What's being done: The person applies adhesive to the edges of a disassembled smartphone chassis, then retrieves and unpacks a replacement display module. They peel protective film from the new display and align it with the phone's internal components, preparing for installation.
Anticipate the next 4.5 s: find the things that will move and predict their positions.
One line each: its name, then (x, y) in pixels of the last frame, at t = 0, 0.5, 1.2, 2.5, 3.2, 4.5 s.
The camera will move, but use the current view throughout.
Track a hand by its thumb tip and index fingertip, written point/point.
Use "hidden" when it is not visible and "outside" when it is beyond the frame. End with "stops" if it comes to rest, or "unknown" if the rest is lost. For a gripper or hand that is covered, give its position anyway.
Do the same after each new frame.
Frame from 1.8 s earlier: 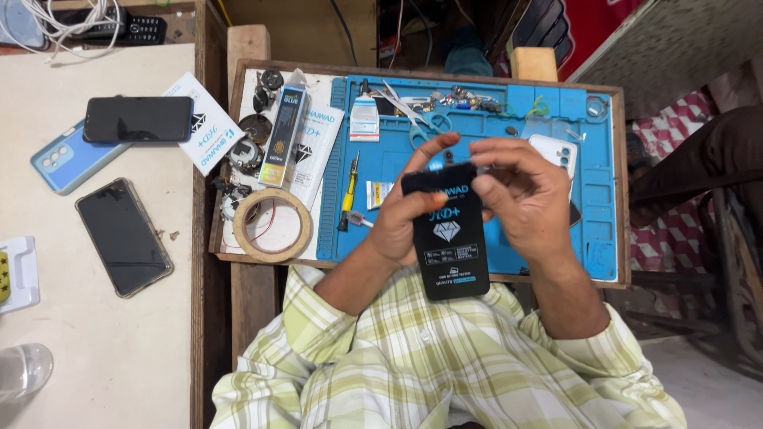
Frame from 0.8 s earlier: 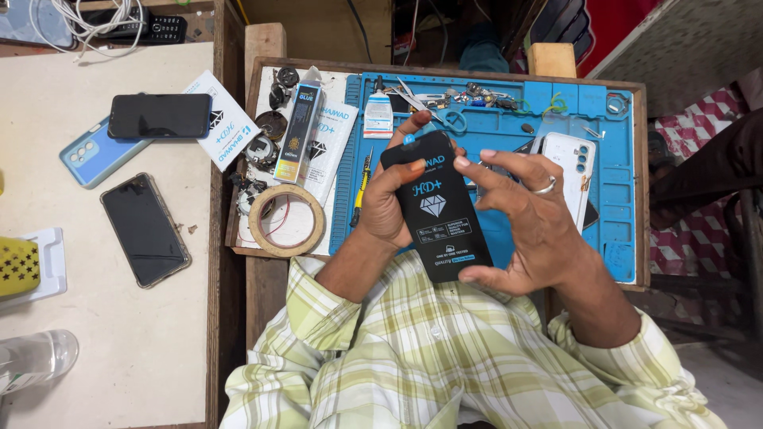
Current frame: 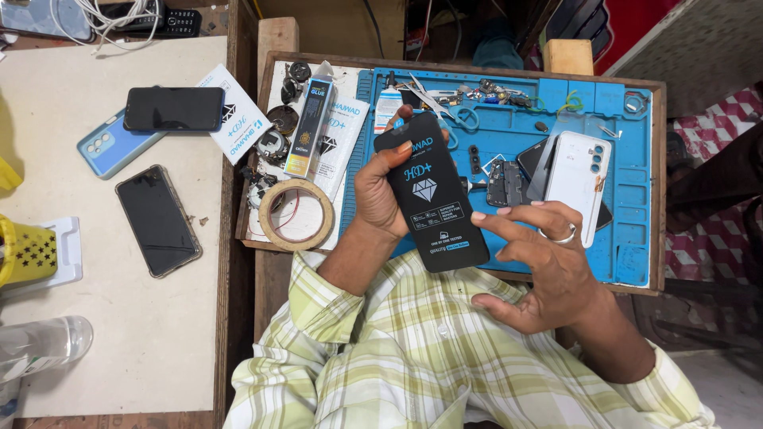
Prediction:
opened smartphone with black HD+ display: (430, 193) (438, 200) (441, 199) (437, 199) (433, 193) (444, 210)
left hand: (406, 147)/(409, 106) (415, 160)/(416, 108) (421, 163)/(422, 116) (415, 152)/(413, 115) (407, 149)/(404, 112) (429, 166)/(428, 126)
right hand: (470, 298)/(503, 252) (473, 227)/(518, 190) (474, 222)/(509, 189) (474, 284)/(516, 264) (467, 286)/(511, 248) (456, 306)/(488, 210)

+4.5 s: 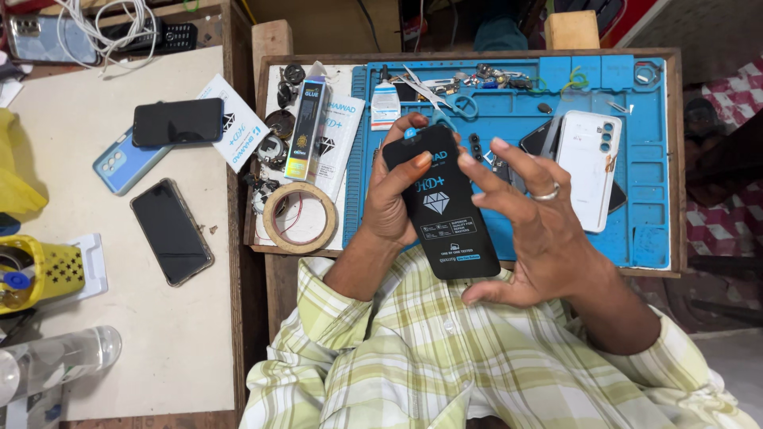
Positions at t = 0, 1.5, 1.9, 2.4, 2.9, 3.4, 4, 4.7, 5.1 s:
opened smartphone with black HD+ display: (441, 203) (450, 205) (468, 217) (467, 214) (451, 164) (461, 152) (452, 153) (445, 171) (439, 175)
left hand: (423, 159)/(421, 118) (440, 166)/(431, 121) (474, 184)/(460, 137) (469, 173)/(454, 129) (435, 113)/(428, 88) (443, 104)/(432, 79) (364, 108)/(413, 87) (380, 121)/(418, 93) (389, 124)/(433, 97)
right hand: (458, 300)/(484, 201) (477, 194)/(491, 160) (493, 169)/(495, 146) (510, 170)/(509, 146) (476, 240)/(477, 218) (480, 213)/(478, 208) (486, 208)/(488, 201) (457, 256)/(446, 192) (422, 249)/(416, 156)

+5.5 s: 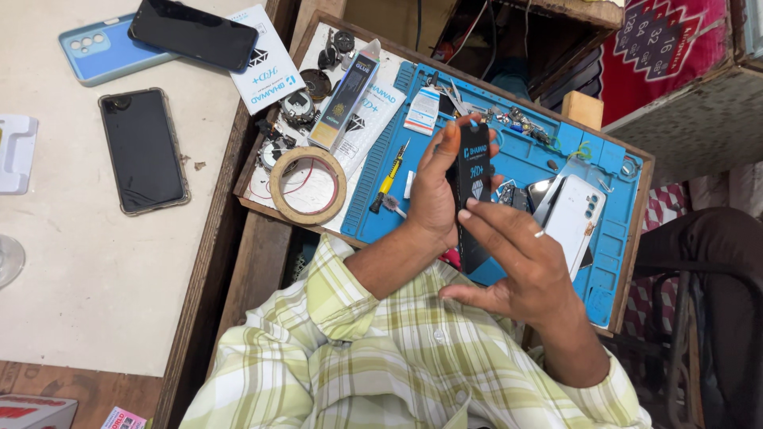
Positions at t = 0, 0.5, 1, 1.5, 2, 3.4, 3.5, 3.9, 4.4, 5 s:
opened smartphone with black HD+ display: (475, 193) (466, 178) (464, 179) (455, 178) (452, 181) (475, 186) (490, 183) (510, 200) (511, 205) (462, 231)
green phone motherboard: hidden hidden hidden hidden hidden hidden hidden hidden (515, 163) (462, 191)
left hand: (445, 125)/(477, 118) (424, 113)/(461, 107) (413, 107)/(460, 102) (412, 103)/(470, 98) (412, 107)/(467, 107) (474, 116)/(473, 105) (493, 119)/(477, 109) (554, 154)/(497, 119) (497, 161)/(487, 119) (471, 205)/(495, 181)
right hand: (436, 292)/(464, 216) (454, 265)/(463, 249) (508, 245)/(515, 242) (491, 253)/(491, 232) (474, 251)/(483, 236) (461, 248)/(482, 185) (480, 246)/(493, 184) (526, 252)/(507, 186) (542, 255)/(496, 203) (505, 257)/(455, 246)

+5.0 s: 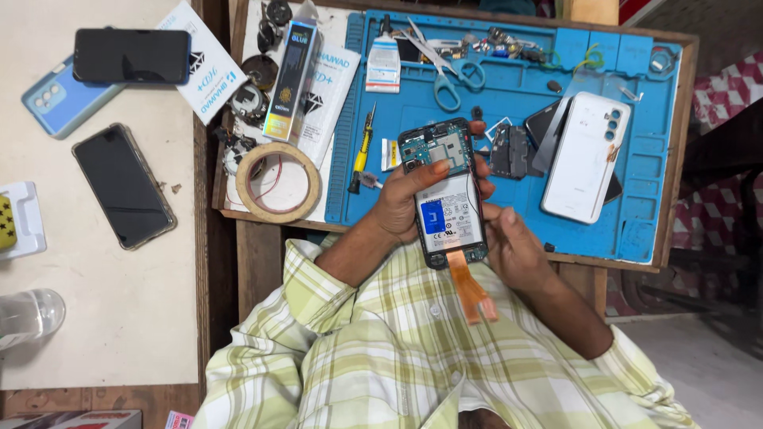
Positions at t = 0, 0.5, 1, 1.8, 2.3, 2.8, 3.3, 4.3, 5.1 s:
opened smartphone with black HD+ display: (445, 194) (442, 206) (446, 207) (448, 212) stops
green phone motherboard: (436, 150) (437, 168) (443, 168) (449, 176) (453, 167) (460, 174) stops
left hand: (443, 166)/(477, 127) (416, 163)/(472, 145) (401, 143)/(471, 152) (410, 150)/(471, 158) (419, 156)/(477, 149) (420, 153)/(483, 164) (420, 154)/(482, 142) (420, 161)/(477, 147) (418, 161)/(473, 148)
right hand: (509, 207)/(457, 204) (500, 187)/(498, 170) (478, 166)/(472, 133) (467, 199)/(461, 149) (487, 167)/(482, 156) (491, 167)/(486, 153) (491, 225)/(500, 170) (480, 228)/(500, 170) (483, 245)/(500, 174)

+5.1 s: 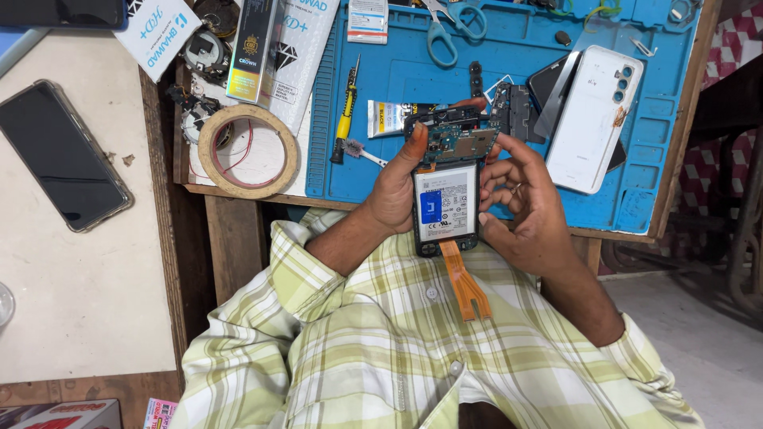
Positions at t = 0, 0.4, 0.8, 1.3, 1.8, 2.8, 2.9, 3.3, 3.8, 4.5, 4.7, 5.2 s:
green phone motherboard: (460, 142) (461, 142) (459, 141) (456, 137) (449, 132) (446, 133) stops
left hand: (413, 125)/(473, 109) (414, 126)/(476, 110) (411, 126)/(475, 105) (410, 120)/(474, 102) (401, 113)/(469, 96) (396, 114)/(465, 98) (399, 115)/(465, 98) stops
right hand: (479, 217)/(501, 139) (474, 213)/(499, 138) (480, 210)/(496, 138) (480, 196)/(494, 136) (482, 204)/(489, 130) (481, 203)/(486, 132) (479, 200)/(485, 131) (475, 186)/(486, 129) (477, 170)/(484, 129) (477, 160)/(481, 132) (477, 157)/(480, 132) (482, 188)/(483, 137)

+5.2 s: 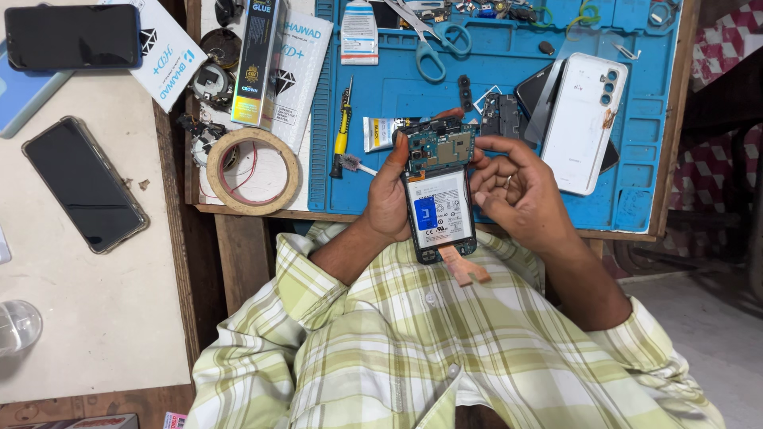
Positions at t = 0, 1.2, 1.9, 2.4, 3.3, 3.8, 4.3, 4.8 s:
opened smartphone with black HD+ display: (438, 195) (437, 192) (439, 192) (436, 198) (432, 180) (433, 183) (434, 189) (433, 190)
green phone motherboard: (441, 148) (441, 146) (450, 146) (449, 151) (428, 126) (429, 135) (434, 145) (429, 143)
left hand: (395, 132)/(457, 113) (395, 131)/(454, 114) (401, 135)/(459, 110) (396, 136)/(457, 117) (373, 112)/(444, 90) (375, 125)/(442, 92) (385, 139)/(440, 104) (380, 137)/(436, 105)
right hand: (479, 195)/(478, 146) (472, 174)/(474, 135) (473, 167)/(473, 130) (471, 168)/(464, 143) (494, 188)/(494, 160) (476, 206)/(475, 187) (468, 196)/(473, 191) (472, 193)/(471, 193)

